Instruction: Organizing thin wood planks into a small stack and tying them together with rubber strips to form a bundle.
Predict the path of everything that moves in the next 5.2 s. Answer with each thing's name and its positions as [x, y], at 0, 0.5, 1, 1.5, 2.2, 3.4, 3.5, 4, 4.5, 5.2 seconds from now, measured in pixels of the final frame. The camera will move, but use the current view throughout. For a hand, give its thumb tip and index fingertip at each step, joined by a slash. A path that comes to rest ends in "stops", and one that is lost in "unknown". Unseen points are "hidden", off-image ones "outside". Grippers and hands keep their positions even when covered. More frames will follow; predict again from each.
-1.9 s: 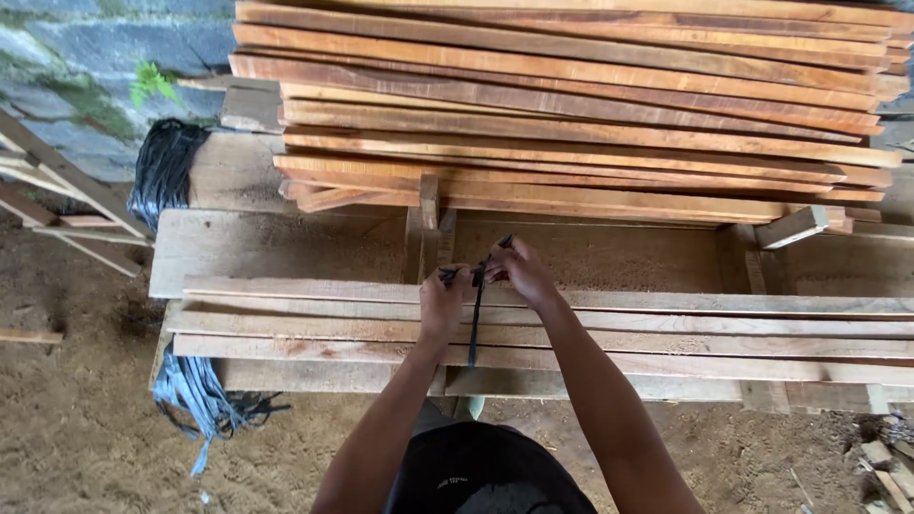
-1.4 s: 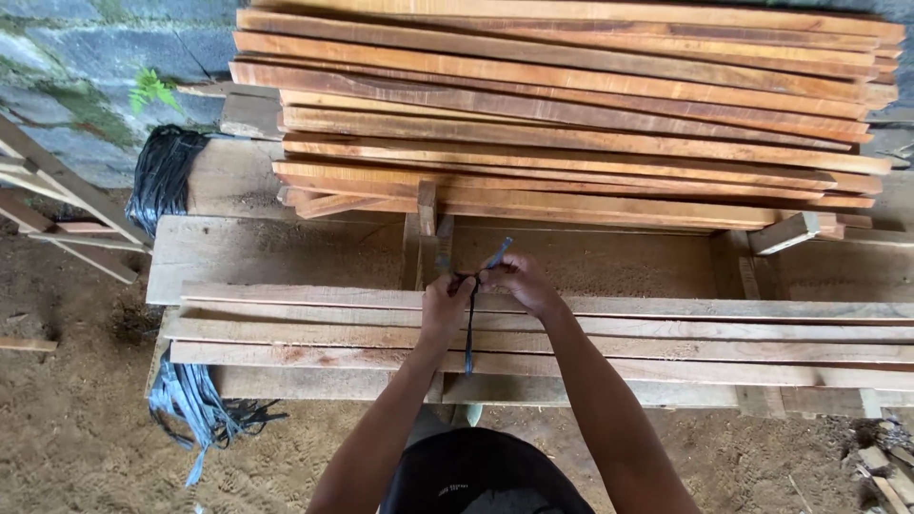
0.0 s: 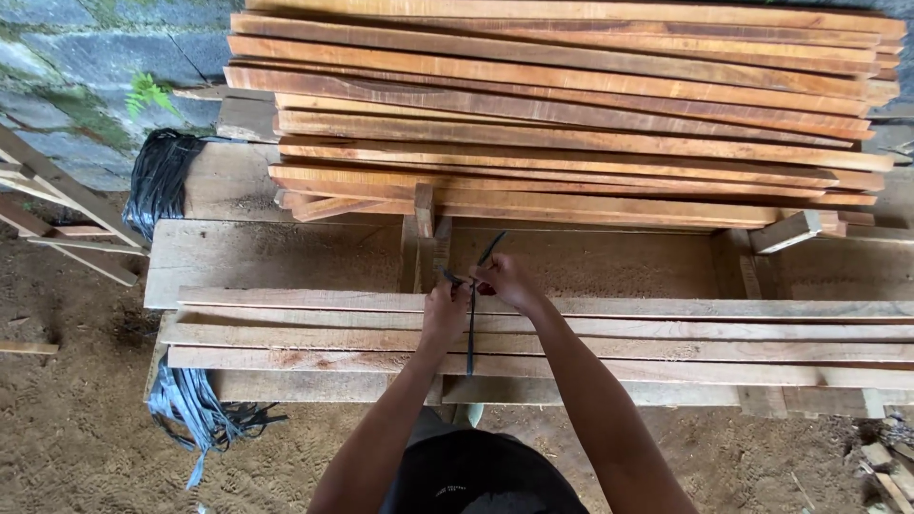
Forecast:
black rubber strip: [473, 308] [470, 307] [467, 311] [470, 309] [471, 312] [480, 285] [481, 282] [485, 277] [482, 295] [485, 285]
left hand: [459, 285]/[463, 289] [460, 281]/[465, 295] [458, 281]/[463, 294] [457, 294]/[457, 312] [456, 285]/[464, 301] [462, 279]/[477, 290] [462, 279]/[476, 290] [467, 274]/[482, 282] [461, 268]/[478, 279] [468, 279]/[483, 291]
right hand: [473, 269]/[479, 276] [477, 277]/[477, 270] [476, 278]/[475, 274] [468, 266]/[478, 279] [470, 276]/[472, 273] [490, 252]/[494, 249] [489, 248]/[493, 248] [495, 232]/[481, 245] [474, 238]/[485, 245] [483, 229]/[480, 241]

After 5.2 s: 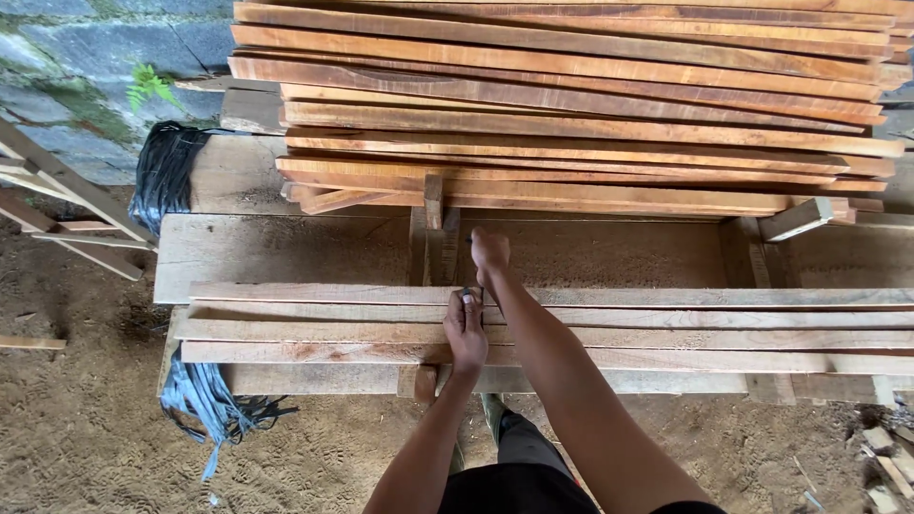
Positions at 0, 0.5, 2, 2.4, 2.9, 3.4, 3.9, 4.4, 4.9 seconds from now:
bundle of pale thin wood planks: [576, 328] [559, 322] [555, 340] [562, 337] [548, 316] [558, 341] [563, 350] [557, 344] [565, 345]
black rubber strip: [481, 294] [476, 298] [471, 312] [471, 299] [468, 302] [468, 305] [469, 316] [476, 322] [472, 308]
left hand: [463, 293]/[478, 306] [457, 297]/[472, 306] [453, 303]/[464, 319] [455, 301]/[469, 309] [452, 295]/[467, 303] [447, 294]/[464, 296] [444, 311]/[462, 324] [461, 315]/[472, 315] [455, 301]/[471, 316]
right hand: [480, 233]/[477, 246] [466, 248]/[470, 249] [470, 271]/[472, 277] [469, 238]/[463, 252] [455, 246]/[457, 261] [469, 238]/[467, 253] [469, 248]/[467, 263] [470, 257]/[472, 258] [473, 243]/[468, 257]

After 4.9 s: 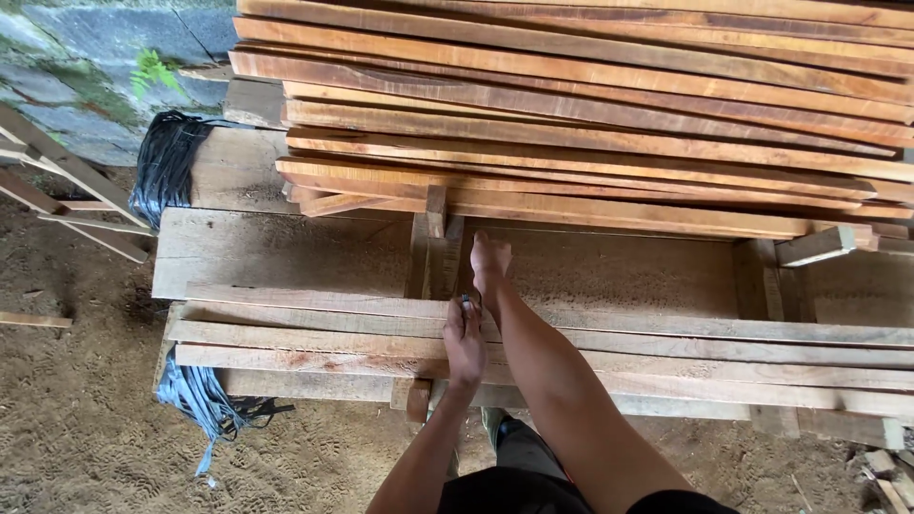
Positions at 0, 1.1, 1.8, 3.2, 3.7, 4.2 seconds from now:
black rubber strip: [480, 306] [473, 306] [480, 332] stops
left hand: [465, 301]/[480, 317] [454, 302]/[470, 314] [457, 278]/[469, 287] [473, 289]/[469, 311] [482, 290]/[479, 311] [482, 303]/[474, 299]
right hand: [483, 238]/[477, 252] [484, 241]/[481, 254] [500, 309]/[502, 315] [487, 324]/[476, 313] [513, 310]/[505, 330] [495, 295]/[481, 290]

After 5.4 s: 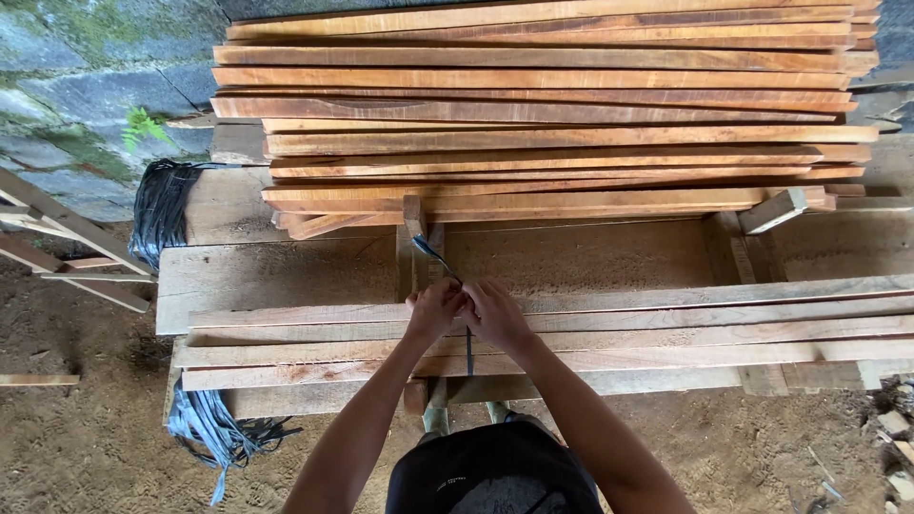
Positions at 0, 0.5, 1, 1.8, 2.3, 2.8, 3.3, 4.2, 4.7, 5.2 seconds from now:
black rubber strip: [468, 331] [467, 329] [466, 327] [468, 323] [471, 314] stops
left hand: [467, 293]/[461, 294] [462, 298]/[444, 288] [460, 300]/[443, 289] [464, 294]/[442, 294] [463, 296]/[450, 292] [464, 300]/[465, 295] [468, 300]/[460, 296] [460, 302]/[457, 302] [476, 313]/[465, 309] [465, 303]/[466, 310]
right hand: [467, 303]/[463, 292] [471, 299]/[465, 296] [469, 296]/[461, 292] [467, 293]/[465, 290] [471, 293]/[476, 300] [476, 295]/[473, 298] [471, 293]/[476, 297] [473, 283]/[471, 281] [474, 285]/[474, 282] [471, 275]/[477, 286]

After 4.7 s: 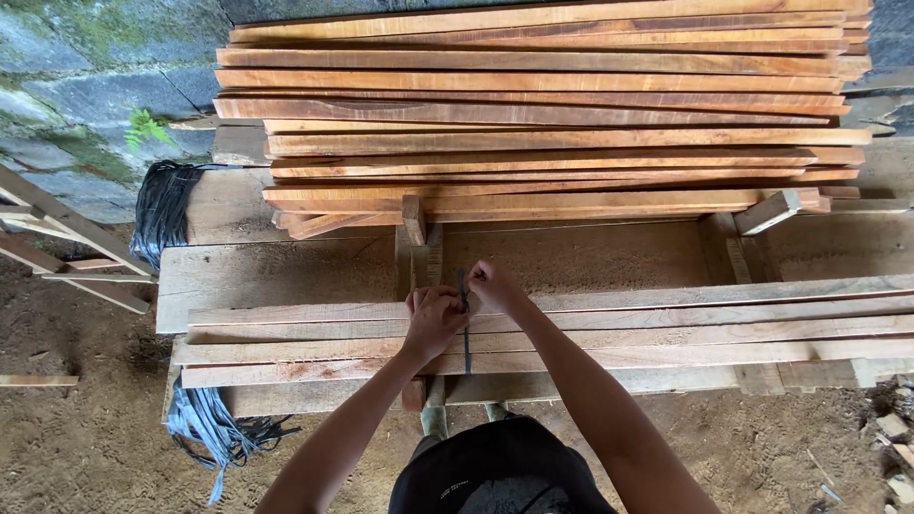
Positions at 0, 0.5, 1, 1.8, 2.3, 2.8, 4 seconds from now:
left hand: [472, 316]/[461, 312] [462, 306]/[462, 313] [457, 310]/[455, 326] [397, 291]/[398, 293] [400, 296]/[363, 316] [391, 292]/[368, 308] [402, 371]/[380, 332]
right hand: [471, 288]/[471, 286] [467, 278]/[473, 289] [450, 276]/[461, 273] [485, 267]/[494, 279] [485, 287]/[513, 319] [486, 286]/[513, 308] [499, 360]/[524, 322]

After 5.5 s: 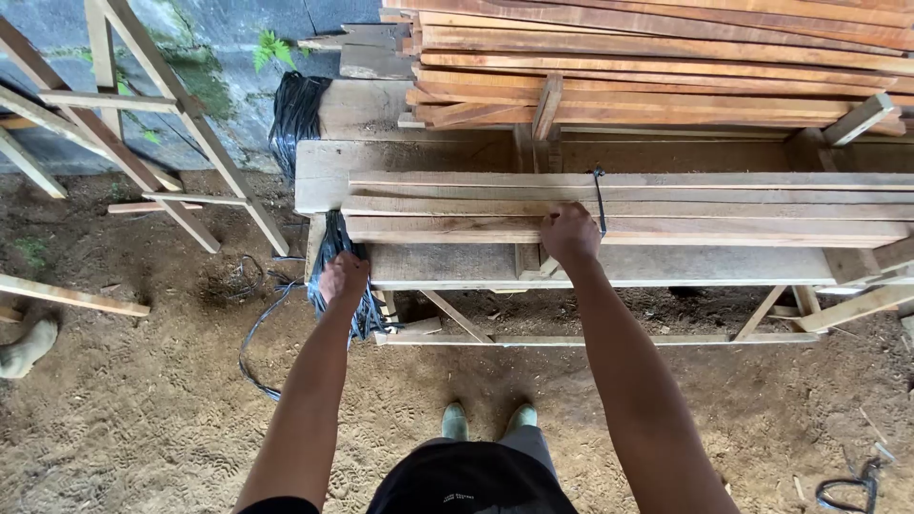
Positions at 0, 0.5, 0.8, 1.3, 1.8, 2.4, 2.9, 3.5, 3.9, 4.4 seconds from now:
black rubber strip: hidden hidden [373, 318] [405, 304] [468, 283] [517, 281] [528, 243] [644, 211] [714, 210] [781, 198]
left hand: [365, 263]/[355, 268] [359, 257]/[359, 263] [360, 262]/[370, 272] [409, 292]/[409, 299] [499, 317]/[484, 309] [487, 272]/[496, 277] [443, 220]/[454, 223] [520, 184]/[527, 186] [580, 190]/[585, 190] [799, 208]/[803, 201]
right hand: [550, 220]/[554, 215] [552, 221]/[555, 215] [551, 223]/[553, 219] [533, 222]/[543, 203] [467, 267]/[465, 282] [542, 294]/[533, 292] [603, 268]/[596, 263] [773, 241]/[767, 235] [842, 232]/[838, 227] [813, 220]/[844, 175]

